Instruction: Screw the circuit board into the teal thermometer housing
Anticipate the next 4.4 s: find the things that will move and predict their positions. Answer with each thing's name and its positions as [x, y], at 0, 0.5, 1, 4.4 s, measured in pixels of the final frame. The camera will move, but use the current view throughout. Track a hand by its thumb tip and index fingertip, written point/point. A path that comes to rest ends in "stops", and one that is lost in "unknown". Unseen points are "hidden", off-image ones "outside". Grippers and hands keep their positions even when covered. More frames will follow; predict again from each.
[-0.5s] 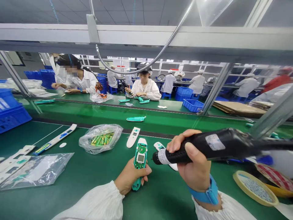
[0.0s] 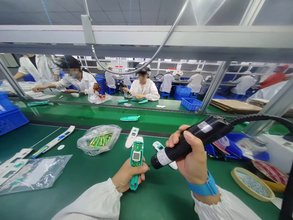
teal thermometer housing with circuit board: [136, 162] [135, 163] [135, 164] [148, 174]
black electric screwdriver: [192, 139] [192, 139] [192, 139] [230, 152]
left hand: [149, 165]/[145, 160] [147, 164]/[143, 160] [147, 165]/[144, 161] [160, 183]/[153, 178]
right hand: [185, 132]/[183, 129] [189, 128]/[185, 127] [191, 128]/[186, 127] [198, 145]/[201, 134]

